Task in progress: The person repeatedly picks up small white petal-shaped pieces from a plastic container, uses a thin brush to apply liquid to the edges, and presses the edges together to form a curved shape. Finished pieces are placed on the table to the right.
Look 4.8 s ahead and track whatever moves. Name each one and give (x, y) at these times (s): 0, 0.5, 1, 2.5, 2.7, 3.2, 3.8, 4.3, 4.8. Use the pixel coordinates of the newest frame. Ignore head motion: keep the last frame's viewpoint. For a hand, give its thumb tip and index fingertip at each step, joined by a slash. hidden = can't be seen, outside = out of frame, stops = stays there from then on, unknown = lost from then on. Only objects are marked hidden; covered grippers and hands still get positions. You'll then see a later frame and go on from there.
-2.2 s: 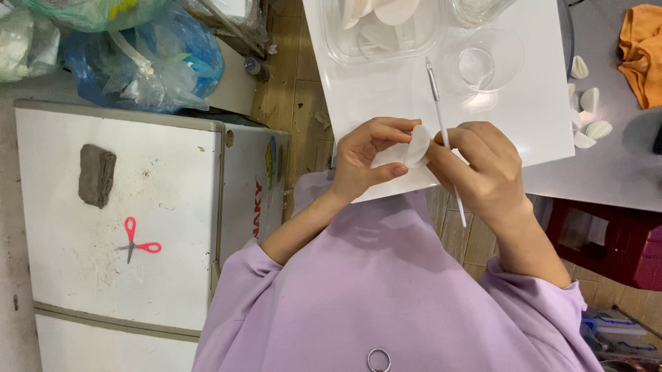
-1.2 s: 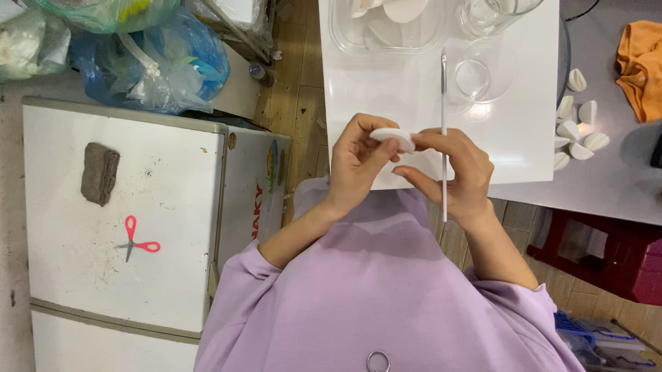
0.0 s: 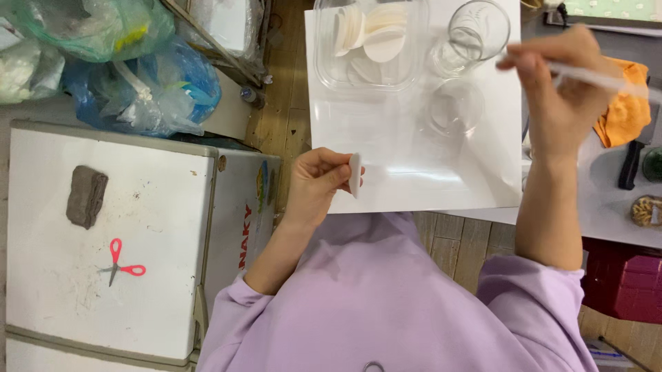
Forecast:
thin white brush: (590, 77) (481, 194) (467, 227) (451, 174) (471, 166) (456, 156) (444, 150) (415, 146) (401, 144)
white folded petal piece: (355, 175) (368, 180) (363, 170) (414, 169) (428, 168) (408, 146) (398, 143) (369, 143) (358, 146)
left hand: (348, 168)/(350, 161) (359, 171)/(362, 164) (352, 161)/(356, 153) (379, 58)/(364, 61) (395, 116)/(386, 121) (391, 161)/(378, 166) (398, 163)/(386, 161) (373, 146)/(360, 120) (362, 127)/(355, 122)
right hand: (510, 58)/(509, 57) (454, 193)/(451, 179) (434, 224)/(432, 211) (423, 169)/(433, 167) (439, 169)/(448, 166) (415, 148)/(429, 147) (407, 145)/(418, 143) (380, 149)/(387, 144) (366, 146)/(372, 137)

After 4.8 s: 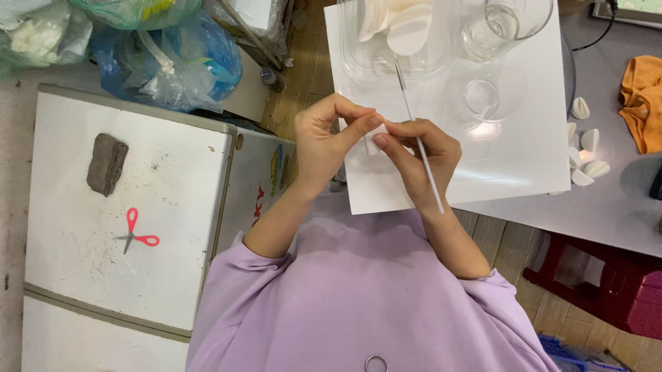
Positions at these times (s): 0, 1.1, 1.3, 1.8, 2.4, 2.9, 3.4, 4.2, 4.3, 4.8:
thin white brush: (419, 137) (429, 142) (428, 145) (445, 139) (438, 152) (435, 152) (432, 155) (612, 222) (573, 212) outside
white folded petal piece: (374, 136) (397, 156) (397, 163) (399, 136) (399, 161) (400, 160) (402, 160) (608, 191) (576, 184) (572, 190)
left hand: (381, 117)/(374, 111) (401, 175)/(397, 135) (394, 170)/(391, 145) (400, 156)/(399, 107) (395, 200)/(405, 133) (390, 195)/(391, 143) (390, 195)/(393, 141) (420, 208)/(439, 170) (421, 201)/(439, 167) (417, 213)/(435, 185)
right hand: (382, 137)/(389, 128) (408, 145)/(410, 145) (409, 152)/(410, 150) (402, 140)/(417, 132) (411, 179)/(427, 161) (418, 177)/(429, 163) (424, 179)/(430, 168) (603, 180)/(616, 195) (563, 180)/(575, 190) outside

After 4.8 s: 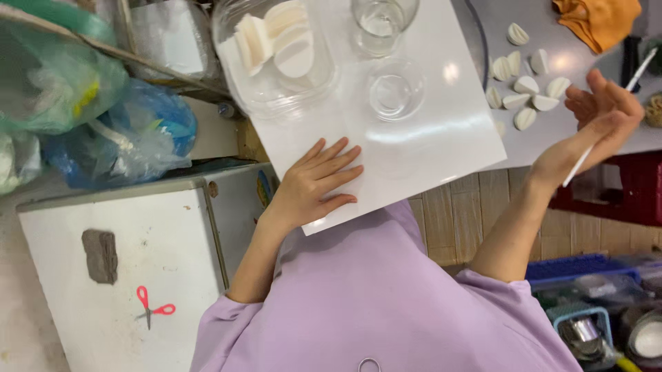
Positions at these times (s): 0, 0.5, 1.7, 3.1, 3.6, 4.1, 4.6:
thin white brush: (610, 118) (440, 116) (410, 122) (380, 132) (368, 127) (388, 135) (379, 167)
white folded petal piece: hidden hidden (354, 128) (334, 156) (340, 146) (336, 165) (326, 173)
left hand: (356, 203)/(361, 171) (282, 70)/(267, 56) (284, 88)/(271, 71) (307, 154)/(314, 139) (328, 176)/(323, 164) (335, 193)/(317, 170) (322, 195)/(319, 164)
right hand: (626, 114)/(607, 82) (407, 117)/(405, 111) (370, 124)/(368, 115) (357, 147)/(352, 142) (362, 149)/(347, 120) (350, 156)/(352, 141) (346, 182)/(340, 173)

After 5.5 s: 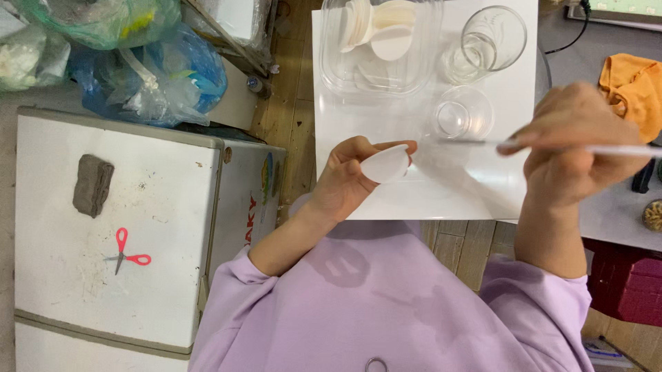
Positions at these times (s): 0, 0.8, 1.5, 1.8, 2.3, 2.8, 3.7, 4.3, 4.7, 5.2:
thin white brush: (559, 148) (536, 195) (580, 35) (525, 187) (492, 203) (453, 170) (483, 188) (497, 173) (478, 157) (476, 155)
white folded petal piece: (386, 164) (395, 178) (374, 146) (391, 160) (389, 156) (420, 198) (447, 184) (448, 174) (422, 149) (420, 151)
thin translucent white petal piece: hidden hidden hidden hidden hidden hidden hidden (427, 114) (413, 150) (414, 150)
left hand: (353, 165)/(373, 161) (365, 179)/(382, 176) (374, 167)/(384, 108) (383, 173)/(410, 121) (381, 173)/(406, 123) (403, 209)/(436, 177) (406, 92)/(402, 49) (413, 110)/(392, 116) (403, 151)/(392, 157) (405, 152)/(393, 161)
right hand: (572, 144)/(530, 136) (497, 209)/(476, 174) (525, 50)/(528, 49) (476, 169)/(467, 154) (446, 190)/(441, 179) (441, 201)/(435, 179) (453, 190)/(461, 190) (452, 179)/(475, 179) (423, 154)/(450, 154) (422, 153)/(448, 153)

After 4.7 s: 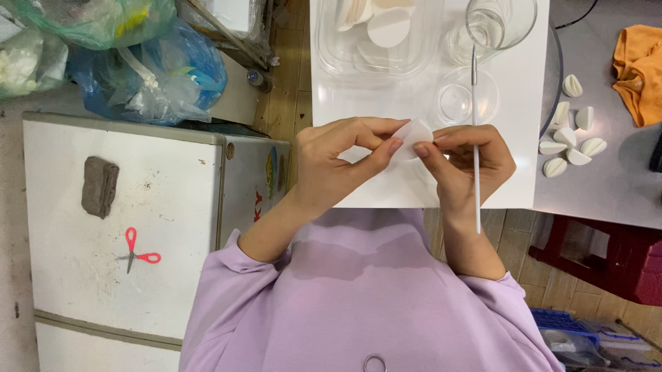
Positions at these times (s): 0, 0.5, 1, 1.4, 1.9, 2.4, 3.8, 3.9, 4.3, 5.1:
thin white brush: (476, 143) (474, 141) (465, 139) (453, 134) (450, 150) (447, 150) (441, 158) (448, 158) (469, 140) (486, 140)
white folded petal piece: (416, 137) (414, 140) (416, 135) (403, 143) (403, 160) (397, 155) (401, 164) (402, 163) (392, 133) (392, 133)
white folded petal piece: hidden hidden hidden hidden hidden hidden hidden hidden (412, 147) (453, 168)
left hand: (396, 141)/(385, 147) (398, 142)/(386, 152) (409, 157)/(398, 152) (391, 140)/(379, 118) (402, 165)/(383, 155) (389, 133)/(386, 104) (384, 34)/(383, 17) (380, 35)/(376, 18) (415, 133)/(415, 109) (390, 90)/(381, 82)
right hand: (420, 142)/(447, 141) (418, 141)/(445, 140) (413, 140)/(436, 138) (405, 137)/(420, 140) (395, 160)/(417, 156) (407, 148)/(421, 140) (404, 158)/(410, 154) (407, 159)/(415, 152) (420, 147)/(434, 121) (460, 148)/(465, 155)

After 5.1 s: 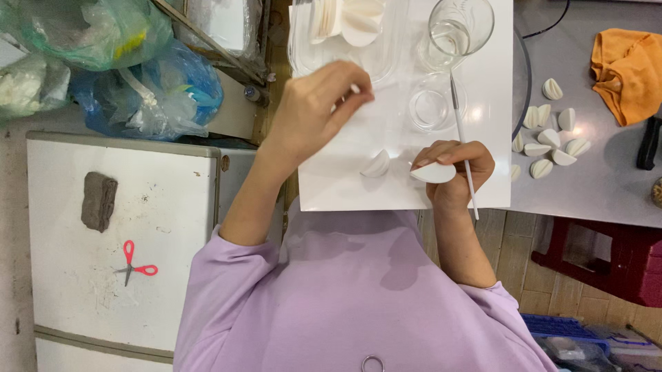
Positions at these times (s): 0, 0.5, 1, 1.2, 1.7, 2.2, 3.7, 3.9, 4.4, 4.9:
thin white brush: (463, 145) (447, 149) (425, 145) (439, 154) (432, 154) (430, 169) (473, 204) (480, 198) (404, 171) (416, 154)
white folded petal piece: (433, 173) (403, 179) (403, 177) (396, 176) (385, 174) (359, 167) (368, 206) (368, 200) (324, 164) (336, 178)
left hand: (367, 101)/(357, 93) (370, 184)/(378, 159) (381, 201)/(384, 194) (388, 199)/(387, 183) (379, 197)/(366, 171) (350, 185)/(350, 158) (338, 208)/(360, 192) (339, 202)/(359, 190) (298, 172)/(322, 155) (317, 188)/(333, 169)
right hand: (439, 153)/(445, 160) (419, 167)/(422, 167) (436, 192)/(411, 152) (403, 164)/(409, 152) (392, 167)/(402, 154) (393, 177)/(389, 155) (440, 227)/(420, 199) (452, 218)/(437, 188) (403, 169)/(385, 162) (400, 156)/(398, 152)

